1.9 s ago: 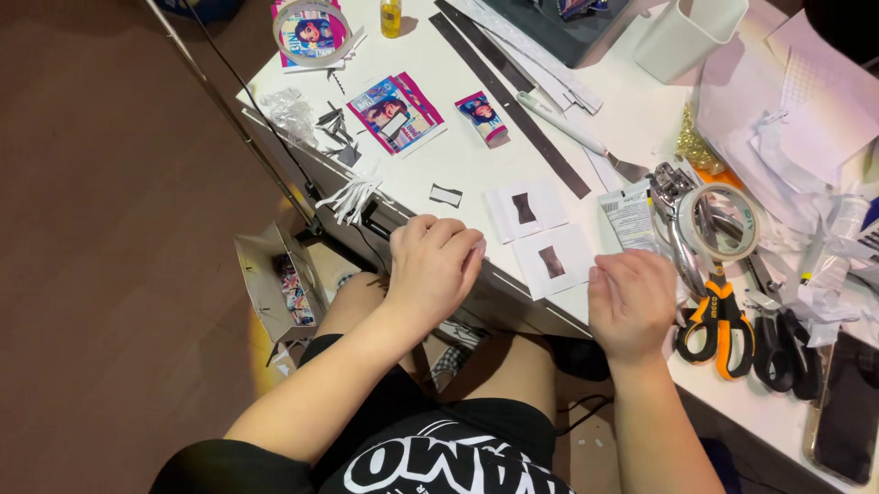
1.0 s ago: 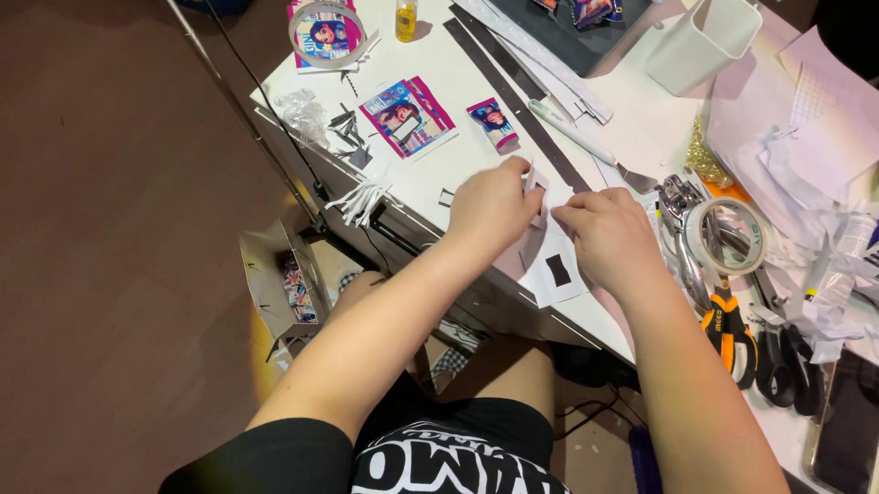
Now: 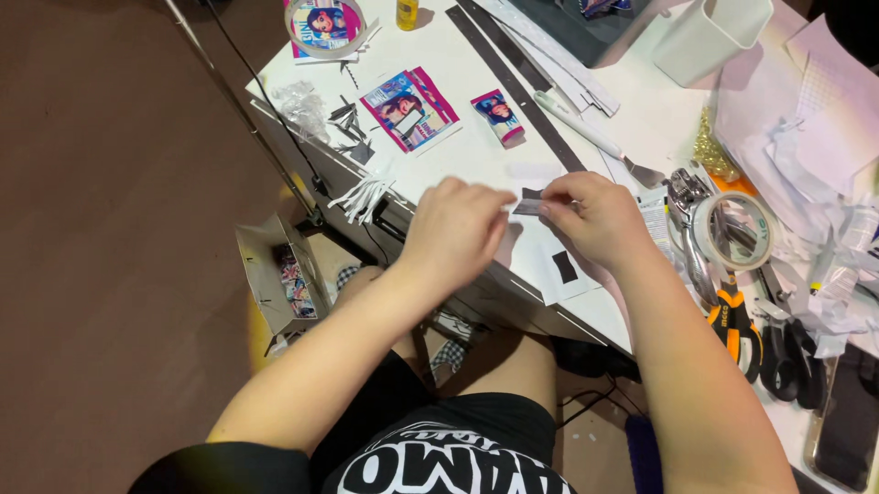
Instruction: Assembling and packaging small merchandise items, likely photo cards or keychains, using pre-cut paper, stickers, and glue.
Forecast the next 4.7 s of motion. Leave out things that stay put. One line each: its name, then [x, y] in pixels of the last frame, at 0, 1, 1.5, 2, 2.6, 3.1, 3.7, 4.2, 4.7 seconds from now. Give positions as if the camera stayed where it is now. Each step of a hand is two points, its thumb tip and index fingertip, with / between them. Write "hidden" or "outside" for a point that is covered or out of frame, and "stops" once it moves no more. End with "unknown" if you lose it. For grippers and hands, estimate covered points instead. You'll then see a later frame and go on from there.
printed paper wrapper, white inside: [533, 196] [529, 193] [534, 230] [562, 271] [580, 299] [576, 298] [547, 293] [539, 285] [539, 282]
left hand: [501, 216]/[511, 198] [530, 246]/[528, 215] [525, 248]/[519, 228] [537, 279]/[539, 277] [546, 297]/[544, 283] [541, 301]/[543, 288] [520, 312]/[535, 296] [514, 320]/[534, 314] [516, 319]/[536, 318]
right hand: [545, 205]/[542, 194] [537, 195]/[534, 186] [534, 244]/[536, 236] [558, 279]/[576, 280] [567, 299]/[632, 293] [569, 298]/[640, 287] [537, 304]/[541, 304] [536, 306]/[537, 308] [538, 312]/[542, 310]

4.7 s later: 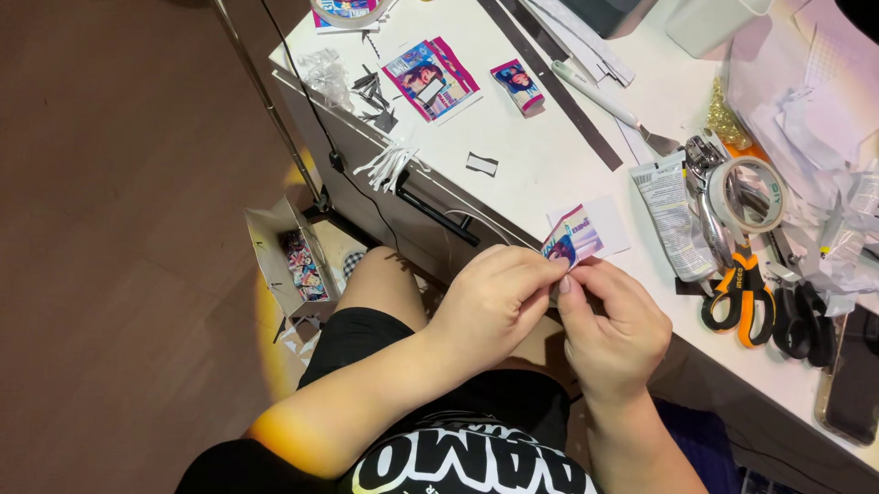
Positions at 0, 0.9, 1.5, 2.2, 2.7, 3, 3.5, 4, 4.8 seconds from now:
printed paper wrapper, white inside: [571, 239] [554, 240] [536, 257] [538, 257] [544, 267] [543, 270] [543, 271] [541, 270] [556, 296]
left hand: [548, 277]/[568, 274] [529, 271]/[548, 260] [499, 235]/[498, 215] [521, 263]/[521, 235] [536, 286]/[537, 238] [537, 289]/[540, 239] [537, 290]/[539, 238] [536, 287]/[536, 234] [541, 285]/[540, 277]
right hand: [567, 272]/[571, 269] [556, 261]/[558, 264] [722, 198]/[726, 189] [579, 260]/[578, 253] [567, 275]/[577, 251] [556, 275]/[567, 246] [547, 276]/[561, 244] [546, 276]/[563, 243] [562, 294]/[597, 237]

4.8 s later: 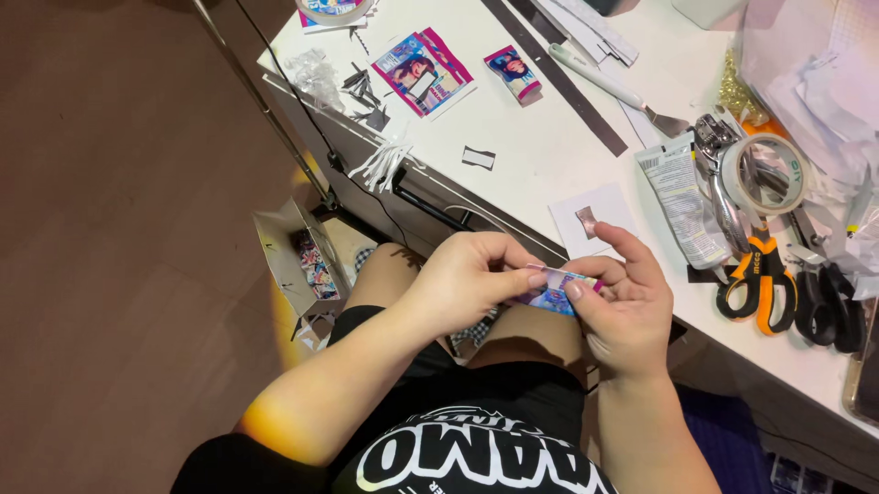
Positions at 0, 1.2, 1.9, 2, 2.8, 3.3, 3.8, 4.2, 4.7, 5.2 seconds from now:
printed paper wrapper, white inside: [558, 290] [536, 287] [532, 302] [528, 303] [518, 312] [546, 293] [531, 267] [533, 268] [534, 273] [527, 260]
left hand: [540, 279]/[540, 271] [522, 280]/[518, 280] [519, 288]/[521, 300] [515, 287]/[517, 299] [494, 281]/[504, 285] [519, 302]/[519, 285] [507, 277]/[511, 280] [509, 276]/[510, 273] [511, 278]/[514, 273] [505, 271]/[513, 267]
right hand: [564, 287]/[599, 227] [556, 274]/[545, 291] [541, 279]/[538, 287] [545, 275]/[534, 290] [534, 316]/[528, 308] [516, 311]/[526, 286] [526, 287]/[525, 296] [511, 283]/[513, 302] [508, 285]/[509, 317] [544, 268]/[514, 294]

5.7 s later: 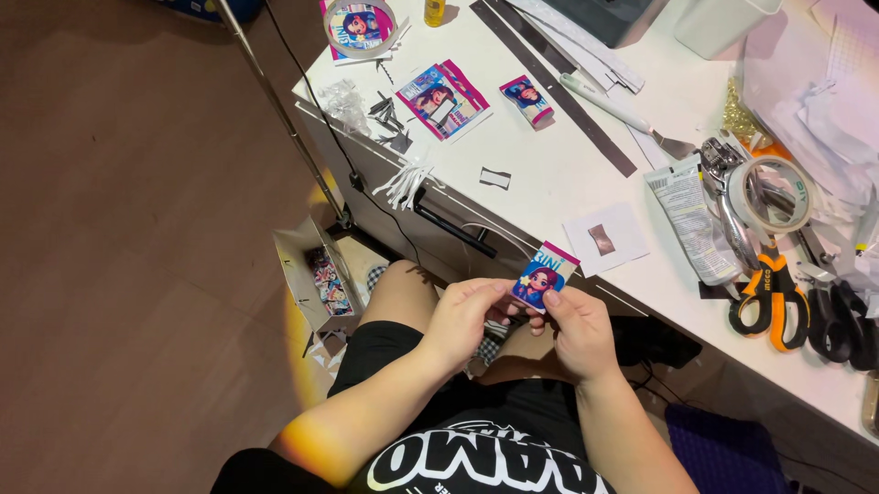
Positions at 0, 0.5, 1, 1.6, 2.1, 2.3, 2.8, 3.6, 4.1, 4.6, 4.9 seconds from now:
printed paper wrapper, white inside: [544, 277] [544, 279] [535, 287] [539, 294] [550, 324] [555, 335] [560, 368] [555, 364] [551, 370] [548, 378] [546, 378]
left hand: [506, 284]/[524, 285] [501, 283]/[523, 287] [517, 289]/[527, 287] [526, 300]/[527, 291] [518, 295]/[524, 280] [534, 319]/[534, 294] [540, 352]/[545, 323] [536, 350]/[539, 323] [550, 358]/[547, 337] [543, 354]/[542, 338] [540, 352]/[539, 337]
right hand: [548, 289]/[531, 307] [546, 291]/[529, 309] [536, 297]/[528, 319] [535, 303]/[536, 310] [545, 322]/[556, 322] [552, 330]/[559, 339] [559, 366]/[568, 369] [579, 369]/[577, 348] [549, 366]/[540, 383] [552, 370]/[543, 400] [548, 376]/[542, 407]

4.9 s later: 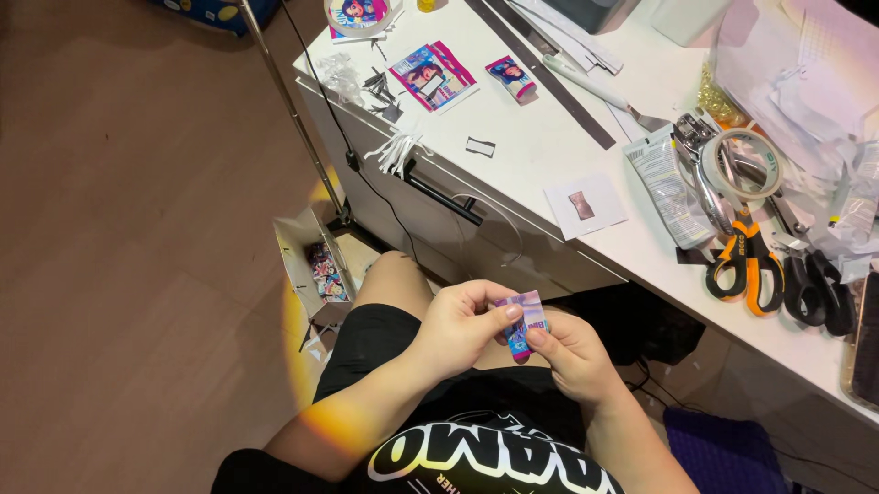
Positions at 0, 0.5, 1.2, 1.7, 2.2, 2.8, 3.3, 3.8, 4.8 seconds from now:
printed paper wrapper, white inside: [523, 325] [514, 311] [512, 293] [510, 300] [511, 301] [525, 293] [732, 204] [777, 204] [777, 204]
left hand: [520, 307]/[520, 296] [503, 301]/[506, 289] [500, 300]/[504, 274] [490, 288]/[503, 281] [502, 306]/[507, 284] [515, 295]/[519, 284] [493, 268]/[491, 269] [483, 256]/[483, 279] [539, 182]/[551, 169]
right hand: [525, 324]/[520, 355] [535, 306]/[519, 300] [537, 302]/[542, 276] [533, 304]/[539, 280] [529, 307]/[537, 280] [531, 306]/[535, 306] [722, 230]/[742, 224] [690, 204]/[699, 190] [574, 263]/[575, 233]

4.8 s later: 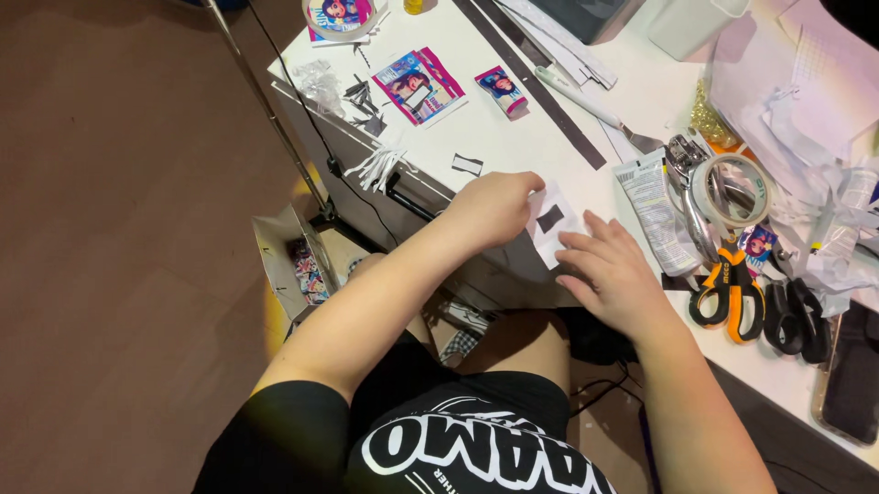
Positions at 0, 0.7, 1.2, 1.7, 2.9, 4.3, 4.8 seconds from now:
printed paper wrapper, white inside: [552, 221] [545, 210] [543, 209] [539, 211] [585, 187] [590, 180] [587, 169]
left hand: [524, 199]/[536, 184] [512, 248]/[519, 234] [512, 247]/[526, 226] [510, 252]/[524, 228] [559, 184]/[557, 190] [559, 186]/[557, 191] [558, 174]/[560, 173]
right hand: [556, 280]/[559, 251] [548, 220]/[545, 204] [546, 220]/[544, 206] [542, 217]/[542, 204] [574, 192]/[629, 144] [578, 195]/[632, 149] [584, 185]/[610, 170]

